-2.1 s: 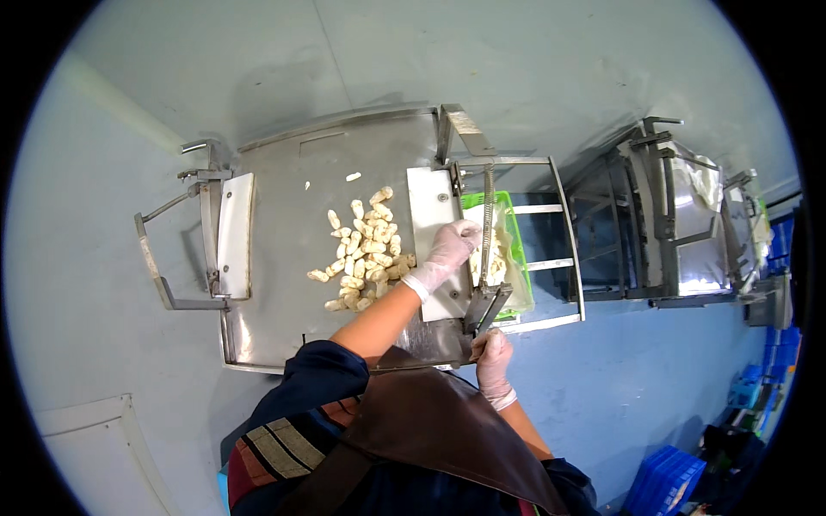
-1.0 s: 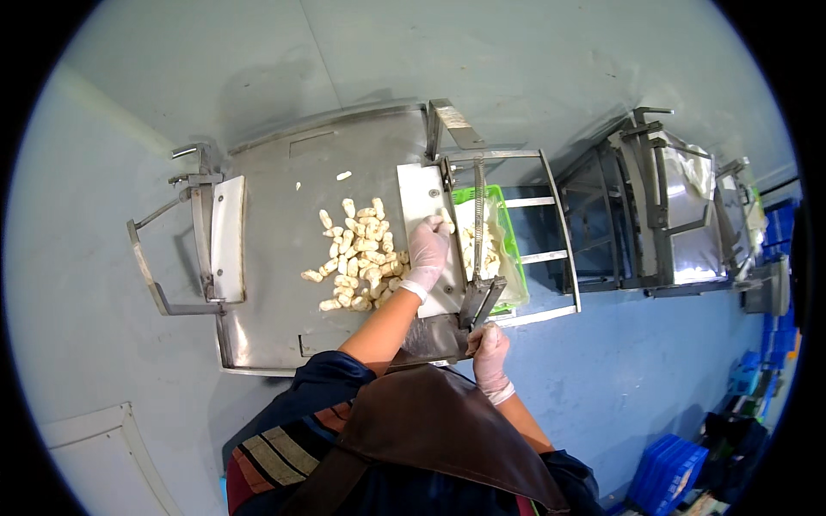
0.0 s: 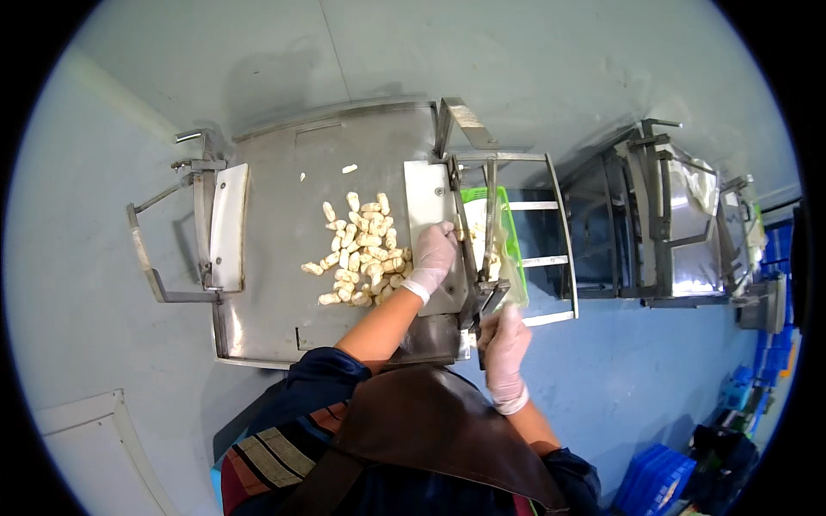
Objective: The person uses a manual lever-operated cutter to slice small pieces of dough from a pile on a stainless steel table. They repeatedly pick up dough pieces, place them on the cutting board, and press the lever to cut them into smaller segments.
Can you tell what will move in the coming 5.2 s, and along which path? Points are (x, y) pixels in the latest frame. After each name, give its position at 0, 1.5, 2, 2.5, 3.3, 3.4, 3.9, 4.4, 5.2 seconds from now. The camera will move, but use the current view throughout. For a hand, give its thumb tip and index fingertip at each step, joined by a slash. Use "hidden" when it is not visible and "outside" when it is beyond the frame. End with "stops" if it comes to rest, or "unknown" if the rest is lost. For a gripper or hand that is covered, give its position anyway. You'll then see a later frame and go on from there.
pale dough piece: (383, 203) (392, 190) (454, 221) (457, 224) (455, 223) (454, 223) (464, 221) (475, 218) hidden
pale dough piece: (354, 201) (354, 201) (354, 201) (354, 201) (354, 201) (354, 201) (354, 201) (354, 201) (447, 218)
left hand: (451, 232)/(453, 229) (405, 195)/(398, 190) (456, 220)/(452, 223) (448, 223)/(450, 222) (458, 225)/(456, 228) (455, 228)/(452, 232) (456, 225)/(456, 232) (480, 224)/(482, 220) (450, 228)/(448, 226)
right hand: (507, 308)/(486, 330) (493, 327)/(473, 341) (498, 327)/(475, 342) (483, 331)/(469, 344) (502, 325)/(479, 344) (514, 307)/(491, 335) (504, 318)/(480, 342) (493, 333)/(476, 344) (493, 331)/(473, 343)

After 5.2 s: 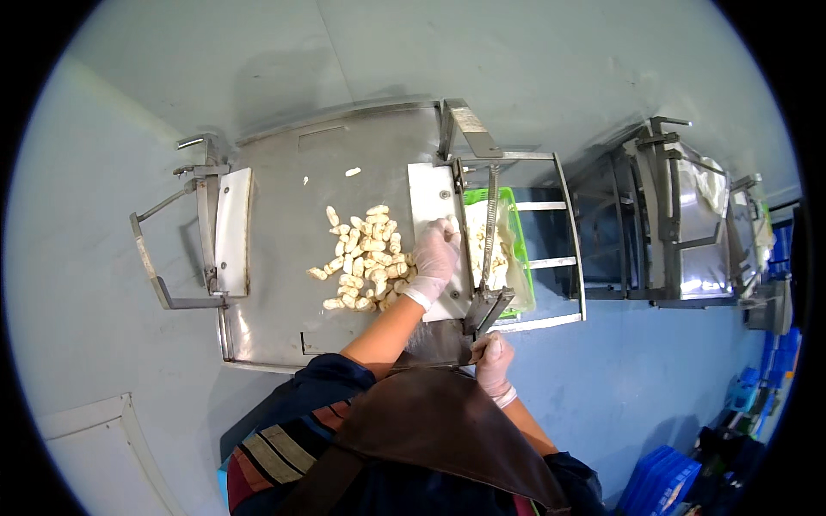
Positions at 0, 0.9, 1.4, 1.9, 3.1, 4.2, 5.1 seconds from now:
pale dough piece: (377, 210) (377, 210) (377, 210) (377, 210) (448, 226) (462, 235) (463, 236)
right hand: (496, 340)/(477, 351) (514, 316)/(491, 340) (506, 330)/(479, 352) (519, 307)/(488, 339) (499, 337)/(479, 349) (503, 334)/(480, 350) (510, 330)/(482, 349)

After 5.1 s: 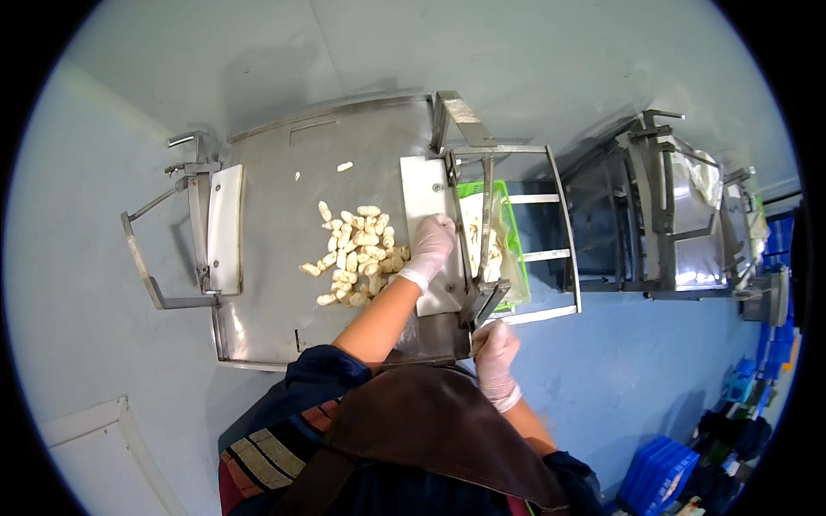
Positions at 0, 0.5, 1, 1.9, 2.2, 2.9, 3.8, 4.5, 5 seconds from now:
pale dough piece: (368, 210) (368, 210) (386, 183) (450, 219) (446, 219) (457, 222) hidden hidden hidden
pale dough piece: (347, 217) (347, 217) (347, 217) (347, 217) (347, 217) (347, 217) (384, 184) (445, 215) (449, 226)
left hand: (452, 225)/(452, 229) (459, 227)/(463, 223) (398, 187)/(398, 184) (446, 216)/(446, 219) (442, 219)/(443, 219) (456, 214)/(449, 228) (386, 187)/(383, 171) (449, 224)/(447, 210) (446, 226)/(449, 217)

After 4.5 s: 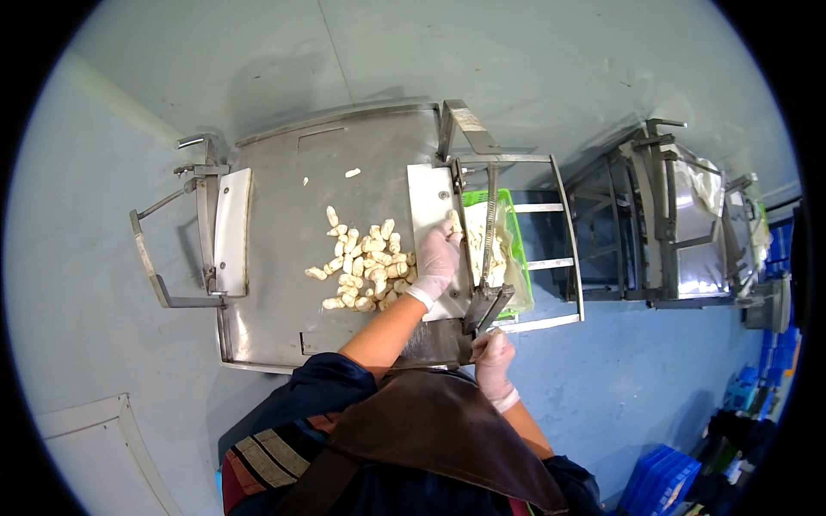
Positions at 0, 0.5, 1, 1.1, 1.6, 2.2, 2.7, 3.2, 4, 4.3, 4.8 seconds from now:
pale dough piece: (453, 222) (456, 234) (456, 234) (458, 234) (469, 238) hidden hidden hidden hidden hidden hidden
pale dough piece: (387, 228) (387, 228) (387, 228) (387, 228) (387, 228) (420, 213) (446, 201) (454, 215) (458, 228) stops
left hand: (456, 232)/(454, 218) (453, 233)/(456, 225) (456, 233)/(455, 227) (453, 237)/(453, 232) (463, 233)/(459, 236) (402, 208)/(391, 206) (427, 207)/(426, 206) (456, 219)/(456, 208) (452, 228)/(450, 230) stops
right hand: (501, 331)/(478, 348) (507, 314)/(487, 334) (508, 319)/(482, 344) (519, 307)/(490, 338) (493, 329)/(477, 346) (496, 329)/(476, 346) (499, 330)/(479, 345) (497, 333)/(476, 347) (509, 309)/(488, 334) (511, 305)/(491, 330) (501, 325)/(478, 344)

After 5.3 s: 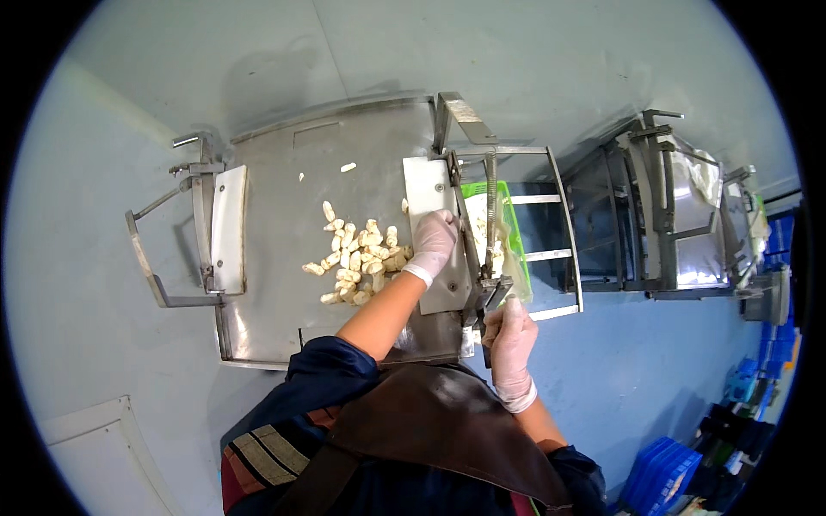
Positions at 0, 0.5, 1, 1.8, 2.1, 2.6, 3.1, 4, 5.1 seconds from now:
pale dough piece: (456, 222) (478, 221) hidden hidden hidden hidden hidden hidden hidden
pale dough piece: (328, 210) (328, 210) (388, 190) (455, 218) (457, 218) (455, 218) (456, 217) hidden hidden
pale dough piece: (334, 224) (334, 224) (345, 214) (345, 208) (345, 208) (345, 208) (345, 208) (458, 224) (458, 223)
left hand: (454, 221)/(453, 226) (474, 226)/(475, 225) (394, 197)/(394, 195) (454, 217)/(455, 222) (453, 221)/(455, 223) (453, 220)/(453, 221) (456, 219)/(455, 222) (457, 218)/(453, 218) (449, 219)/(451, 220)
right hand: (510, 303)/(490, 328) (500, 325)/(479, 340) (504, 323)/(483, 340) (505, 318)/(481, 339) (515, 308)/(487, 330) (507, 315)/(482, 338) (511, 308)/(485, 333) (500, 325)/(479, 339) (511, 296)/(492, 320)

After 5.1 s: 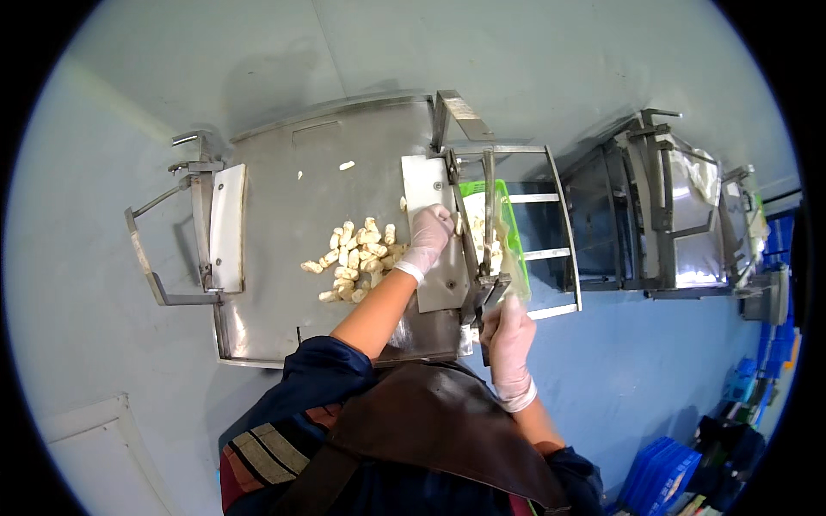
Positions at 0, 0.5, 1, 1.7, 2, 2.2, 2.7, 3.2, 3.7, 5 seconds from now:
pale dough piece: (390, 233) (390, 233) (390, 233) (436, 223) (455, 219) (455, 220) (458, 221) (460, 223) (461, 225) hidden
left hand: (448, 220)/(450, 221) (456, 223)/(454, 227) (463, 219)/(457, 232) (414, 215)/(401, 217) (461, 225)/(451, 215) (456, 222)/(451, 223) (451, 222)/(448, 226) (453, 221)/(455, 225) (454, 223)/(452, 225) (402, 195)/(399, 189)
right hand: (509, 296)/(490, 320) (502, 321)/(477, 339) (494, 327)/(475, 341) (491, 326)/(476, 337) (491, 327)/(478, 337) (488, 327)/(475, 337) (508, 301)/(487, 324) (502, 321)/(477, 341) (520, 296)/(492, 327) (498, 324)/(478, 340)

